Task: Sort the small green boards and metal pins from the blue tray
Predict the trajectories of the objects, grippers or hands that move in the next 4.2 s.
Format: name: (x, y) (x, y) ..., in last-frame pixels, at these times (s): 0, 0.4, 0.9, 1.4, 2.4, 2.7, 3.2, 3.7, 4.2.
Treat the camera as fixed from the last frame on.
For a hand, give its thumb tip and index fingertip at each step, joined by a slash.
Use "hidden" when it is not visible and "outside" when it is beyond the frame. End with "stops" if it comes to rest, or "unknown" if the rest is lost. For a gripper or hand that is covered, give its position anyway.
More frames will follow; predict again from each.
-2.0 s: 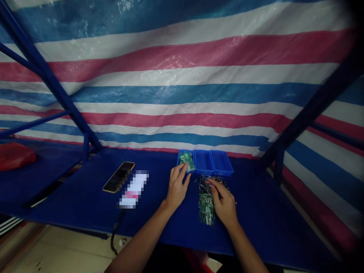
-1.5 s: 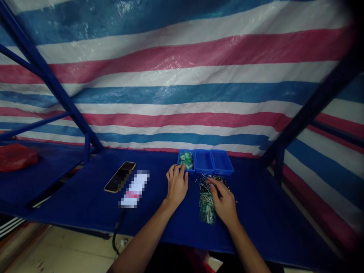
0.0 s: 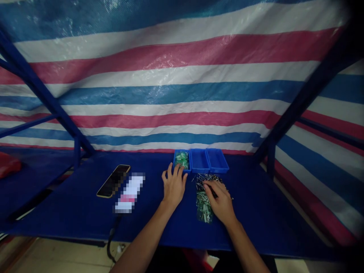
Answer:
small green circuit board: (202, 199) (203, 199) (205, 187) (202, 177) (199, 174) stops
left hand: (185, 174)/(185, 167) (187, 176)/(188, 169) (200, 182)/(203, 175) (196, 179)/(200, 172) (196, 175)/(194, 166) (194, 177)/(198, 168) (196, 176)/(197, 174) (195, 176)/(200, 172) (194, 174)/(193, 169)
right hand: (206, 187)/(202, 183) (202, 202)/(201, 191) (206, 179)/(204, 180) (204, 169)/(206, 168) (204, 174)/(205, 170) (207, 172)/(207, 172) (205, 173)/(207, 174) (207, 170)/(208, 173) (204, 173)/(205, 176)

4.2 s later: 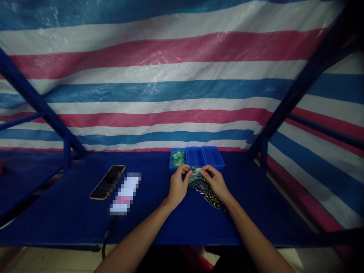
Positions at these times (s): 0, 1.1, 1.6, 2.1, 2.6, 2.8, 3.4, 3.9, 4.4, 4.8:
small green circuit board: (196, 173) (179, 159) stops
small green circuit board: (195, 183) (195, 183) (195, 183) (192, 179) (190, 178) (194, 176) (200, 175) (195, 171) (194, 174) (196, 179)
left hand: (191, 171)/(190, 167) (178, 164)/(180, 162) (182, 166)/(181, 159) (184, 168)/(184, 164) (187, 169)/(187, 163) (189, 172)/(193, 164) (195, 177)/(198, 172) (192, 173)/(191, 164) (191, 175)/(194, 166) (195, 178)/(198, 175)
right hand: (201, 170)/(202, 173) (206, 166)/(203, 169) (205, 167)/(202, 170) (196, 179)/(193, 176) (193, 185)/(189, 181) (198, 176)/(193, 175) (205, 169)/(202, 172) (200, 171)/(201, 176) (201, 171)/(202, 178) (202, 171)/(200, 175)

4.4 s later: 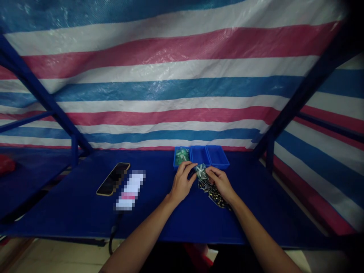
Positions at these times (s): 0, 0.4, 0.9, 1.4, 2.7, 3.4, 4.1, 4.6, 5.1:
small green circuit board: (201, 171) (203, 177) (201, 170) (200, 170) (202, 172) (202, 172) (184, 156) stops
left hand: (196, 173)/(199, 164) (200, 177)/(202, 173) (195, 172)/(196, 163) (196, 171)/(197, 169) (196, 173)/(200, 167) (197, 172)/(199, 170) (180, 153)/(182, 153) (183, 156)/(185, 154) (185, 157)/(186, 151)
right hand: (206, 170)/(207, 176) (206, 170)/(204, 173) (205, 170)/(208, 167) (207, 169)/(205, 168) (206, 170)/(204, 171) (208, 167)/(206, 167) (212, 165)/(209, 168) (211, 165)/(209, 168) (208, 169)/(207, 171)

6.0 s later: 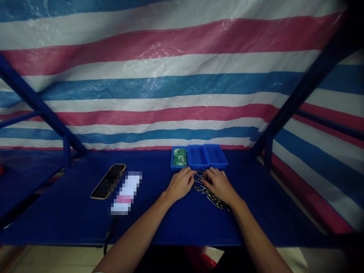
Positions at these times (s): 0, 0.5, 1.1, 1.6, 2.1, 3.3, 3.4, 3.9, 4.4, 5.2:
right hand: (203, 179)/(205, 179) (205, 172)/(202, 173) (205, 172)/(206, 170) (205, 170)/(205, 174) (206, 170)/(206, 174) (210, 167)/(211, 170) (205, 172)/(205, 172) (203, 176)/(200, 177) (208, 170)/(205, 170) (208, 169)/(205, 169)

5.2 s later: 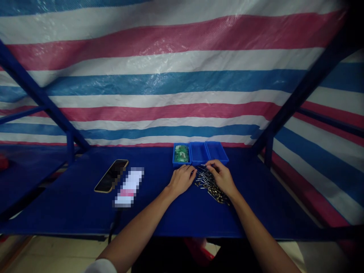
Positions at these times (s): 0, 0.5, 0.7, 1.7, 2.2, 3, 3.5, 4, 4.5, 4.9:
thin metal pin: hidden hidden hidden hidden hidden (202, 174) (206, 163) (207, 162) (207, 162) (210, 163)
right hand: (208, 165)/(206, 165) (208, 165)/(207, 165) (206, 167)/(208, 167) (218, 161)/(216, 155) (211, 164)/(210, 162) (204, 173)/(204, 175) (209, 165)/(208, 163) (212, 162)/(208, 162) (211, 163)/(208, 162) (212, 162)/(211, 162)

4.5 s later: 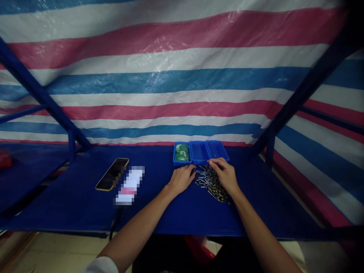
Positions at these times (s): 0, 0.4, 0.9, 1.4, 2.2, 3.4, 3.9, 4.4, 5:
thin metal pin: hidden hidden hidden (202, 165) (203, 164) (215, 158) hidden hidden hidden
thin metal pin: hidden hidden hidden hidden hidden hidden (199, 166) (206, 164) (219, 157)
right hand: (211, 162)/(209, 161) (212, 161)/(212, 161) (206, 166)/(210, 167) (206, 167)/(203, 166) (207, 166)/(206, 165) (216, 159)/(218, 160) (203, 169)/(201, 167) (213, 160)/(213, 163) (219, 157)/(218, 158)

